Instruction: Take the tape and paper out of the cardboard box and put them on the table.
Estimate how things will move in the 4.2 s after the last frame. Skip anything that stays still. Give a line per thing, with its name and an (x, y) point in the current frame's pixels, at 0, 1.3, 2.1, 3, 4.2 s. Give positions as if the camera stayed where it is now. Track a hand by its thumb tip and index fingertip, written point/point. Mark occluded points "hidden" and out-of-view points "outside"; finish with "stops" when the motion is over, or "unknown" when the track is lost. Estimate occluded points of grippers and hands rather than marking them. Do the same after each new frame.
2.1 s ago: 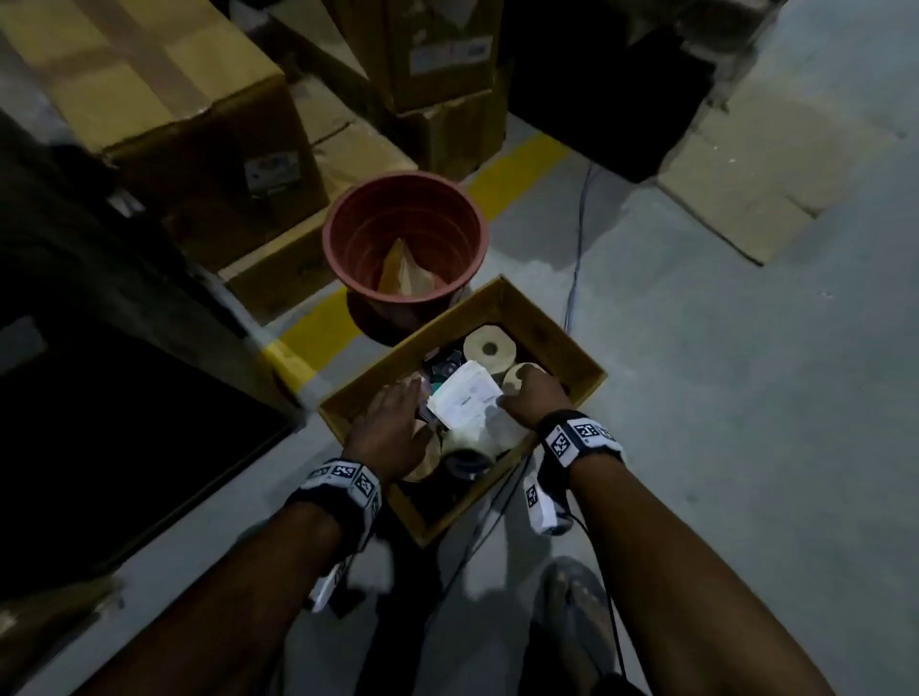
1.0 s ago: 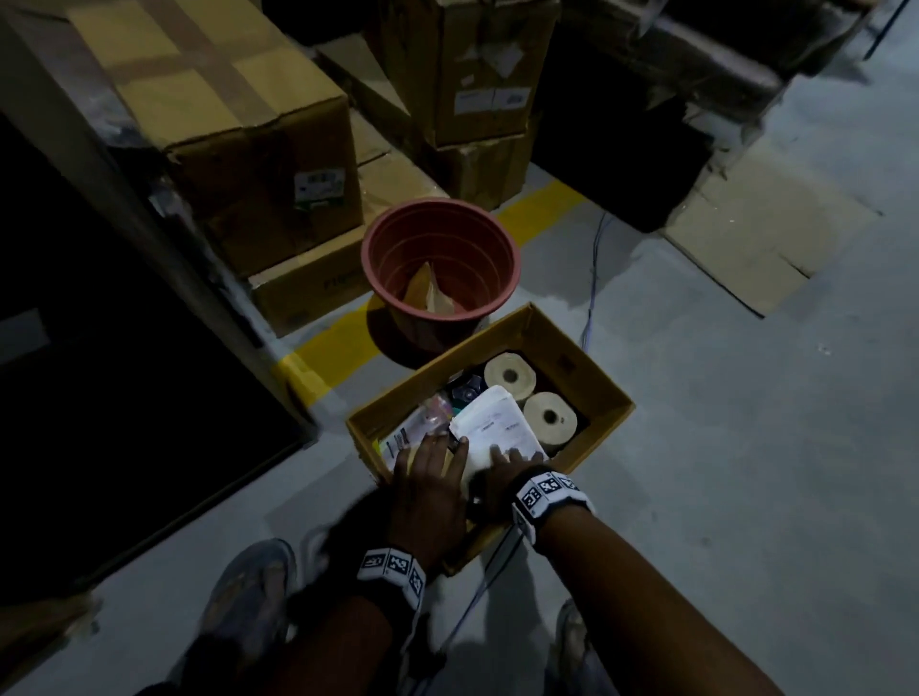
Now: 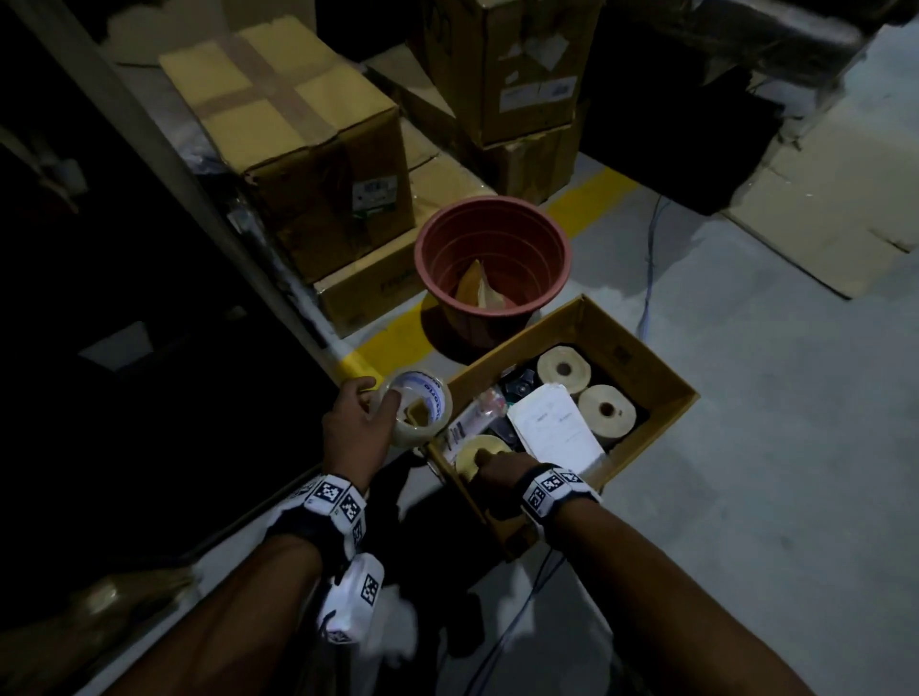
clear tape roll: (414, 406) (460, 394) hidden hidden hidden
yellowish tape roll: (481, 458) (538, 415) hidden hidden hidden
left hand: (398, 388)/(378, 383) (435, 356)/(415, 362) unknown
right hand: (492, 495)/(479, 453) (547, 455)/(561, 388) unknown

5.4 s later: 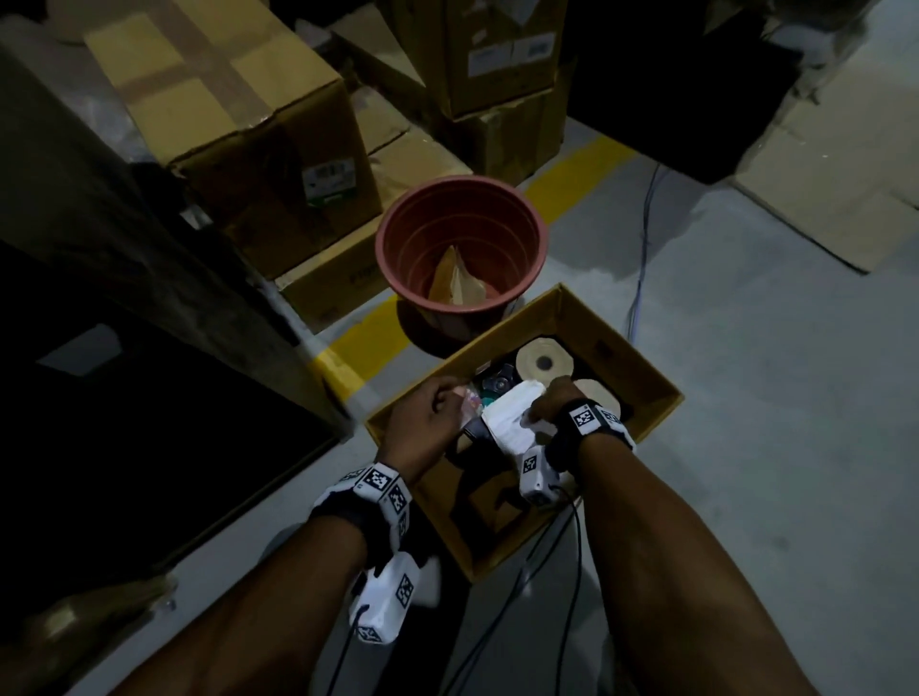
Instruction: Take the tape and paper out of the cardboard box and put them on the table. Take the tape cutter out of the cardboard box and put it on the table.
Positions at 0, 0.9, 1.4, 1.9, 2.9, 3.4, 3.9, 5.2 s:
stack of white paper sheets: (514, 415) (274, 491) hidden hidden hidden hidden hidden hidden
teal and black tape cutter: (494, 387) (494, 387) (494, 387) (494, 387) (494, 387) (494, 387) (494, 387) (496, 410)
left hand: (459, 389)/(461, 380) (308, 451)/(333, 427) unknown
right hand: (523, 418)/(558, 393) (206, 447)/(210, 376) unknown

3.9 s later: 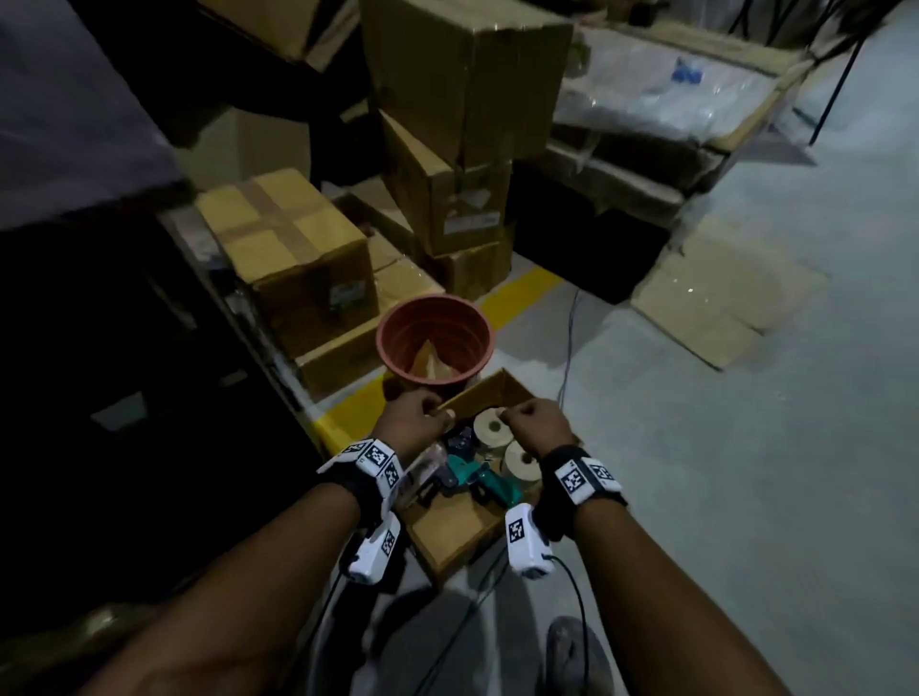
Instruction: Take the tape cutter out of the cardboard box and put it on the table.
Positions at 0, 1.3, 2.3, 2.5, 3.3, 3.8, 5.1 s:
teal and black tape cutter: (471, 472) (458, 461) (458, 470) (440, 483) (463, 463) (474, 454) (103, 265)
left hand: (453, 411)/(444, 408) (431, 454)/(419, 450) (428, 463)/(427, 457) (426, 454)/(421, 455) (427, 494)/(425, 491) (447, 448)/(447, 479) (146, 321)/(156, 346)
right hand: (498, 412)/(508, 431) (466, 459)/(477, 462) (469, 488)/(475, 485) (455, 489)/(476, 488) (486, 463)/(489, 466) (466, 454)/(476, 457) (296, 263)/(263, 312)

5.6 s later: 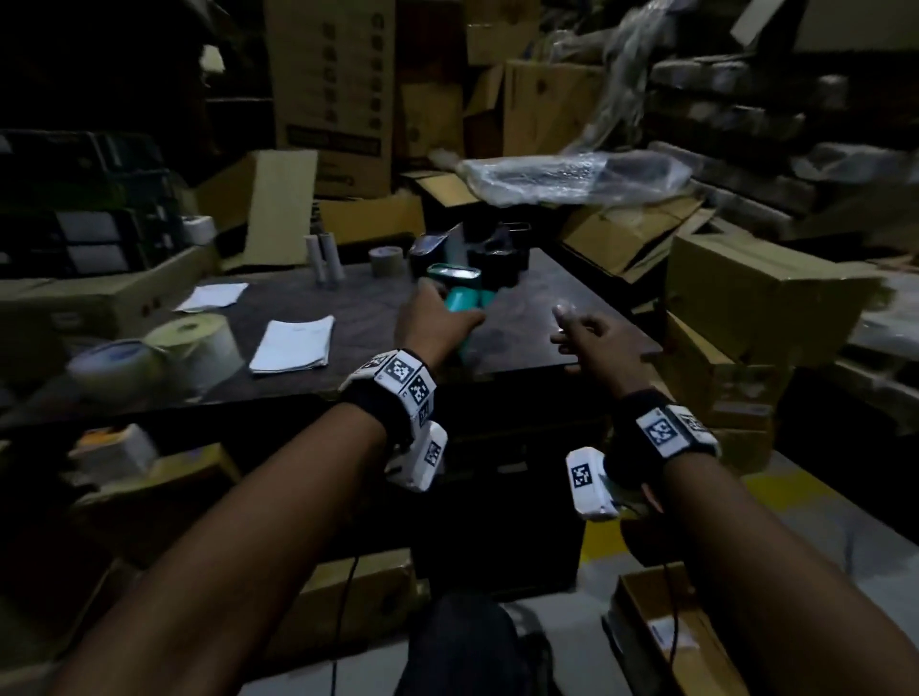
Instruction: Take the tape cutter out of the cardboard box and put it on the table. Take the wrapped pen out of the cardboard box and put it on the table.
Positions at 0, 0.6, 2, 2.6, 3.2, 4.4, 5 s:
teal and black tape cutter: (462, 280) (372, 323) hidden hidden hidden (381, 337) (381, 337)
pen packet with yellow header: (669, 633) (669, 633) (660, 627) (687, 604) (714, 517) (458, 330) (457, 340)
clear packet of colourful pens: hidden hidden (677, 621) (696, 603) (741, 533) (514, 326) (506, 328)
left hand: (485, 312)/(446, 297) (442, 346)/(401, 324) (674, 589)/(668, 593) (703, 609)/(684, 605) (730, 524)/(729, 519) (482, 338)/(468, 341) (700, 413)/(691, 410)
right hand: (557, 307)/(554, 331) (505, 357)/(522, 327) (682, 618)/(687, 628) (709, 592)/(708, 598) (738, 533)/(726, 529) (515, 331)/(530, 333) (705, 417)/(707, 427)

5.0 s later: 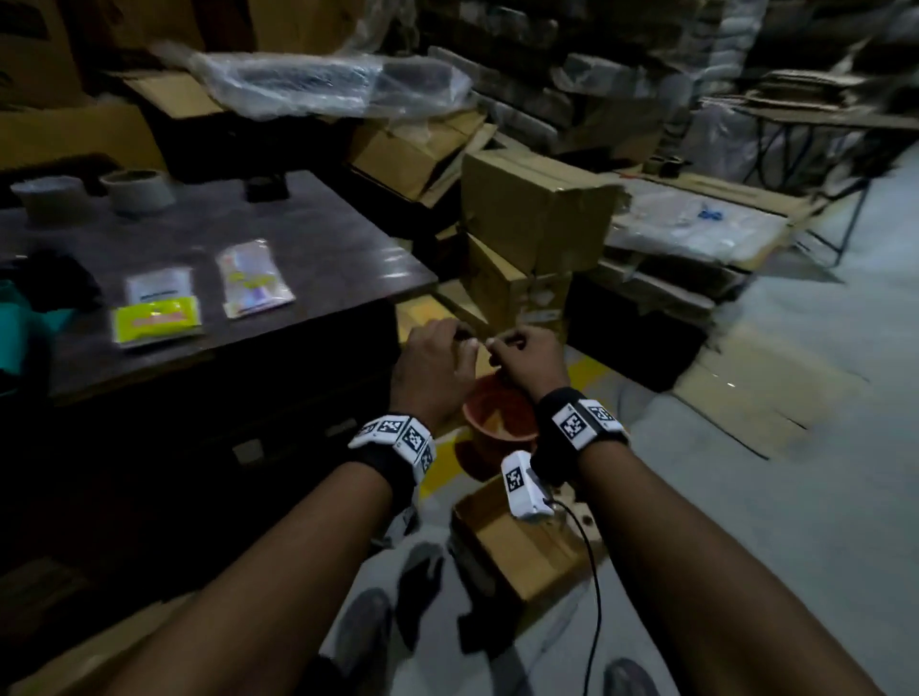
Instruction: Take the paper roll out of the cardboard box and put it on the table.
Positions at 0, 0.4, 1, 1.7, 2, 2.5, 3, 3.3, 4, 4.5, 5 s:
white paper roll: (586, 521) (586, 521) (588, 516) (545, 516) (539, 478) (397, 284) (336, 224) (324, 222) outside outside outside
left hand: (476, 344)/(470, 341) (544, 452)/(537, 441) (533, 482)/(528, 475) (536, 472)/(531, 484) (554, 467)/(538, 480) (382, 271)/(382, 291) (327, 197)/(322, 249) (321, 194)/(320, 231) outside outside outside
right hand: (486, 344)/(489, 354) (585, 470)/(578, 476) (555, 512)/(562, 517) (545, 502)/(568, 494) (546, 493)/(555, 459) (489, 212)/(477, 226) (314, 247)/(348, 182) (301, 221)/(333, 182) outside outside outside

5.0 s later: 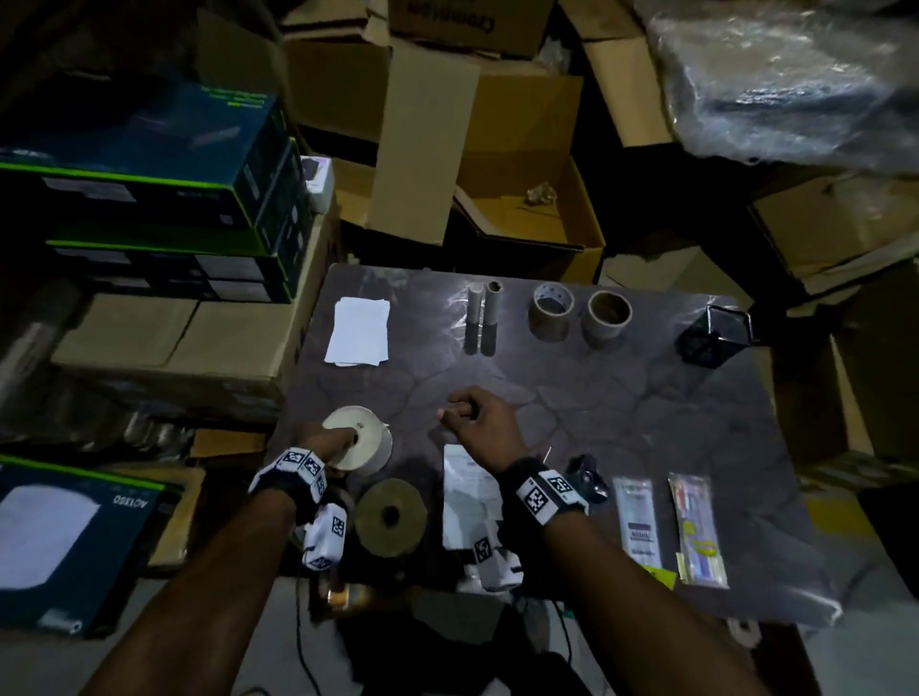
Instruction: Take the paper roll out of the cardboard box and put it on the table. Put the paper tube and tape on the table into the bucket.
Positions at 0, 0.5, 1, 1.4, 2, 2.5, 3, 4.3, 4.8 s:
small white paper tube: (474, 304) (474, 304) (474, 304) (474, 304) (474, 304) (474, 304) (474, 304) (835, 384) outside
small white paper tube: (492, 303) (492, 303) (492, 303) (492, 303) (492, 303) (492, 303) (492, 303) (858, 411) outside
left hand: (358, 443)/(337, 443) (356, 443)/(339, 434) (366, 433)/(350, 407) (555, 444)/(553, 429) (680, 431)/(672, 423) (701, 423)/(688, 413) (477, 312)/(459, 292) (866, 377)/(844, 364) outside
right hand: (443, 413)/(450, 404) (435, 420)/(443, 416) (472, 441)/(478, 437) (614, 449)/(617, 451) (711, 461)/(711, 470) (725, 429)/(743, 442) (514, 304)/(520, 289) (879, 407)/(896, 411) outside

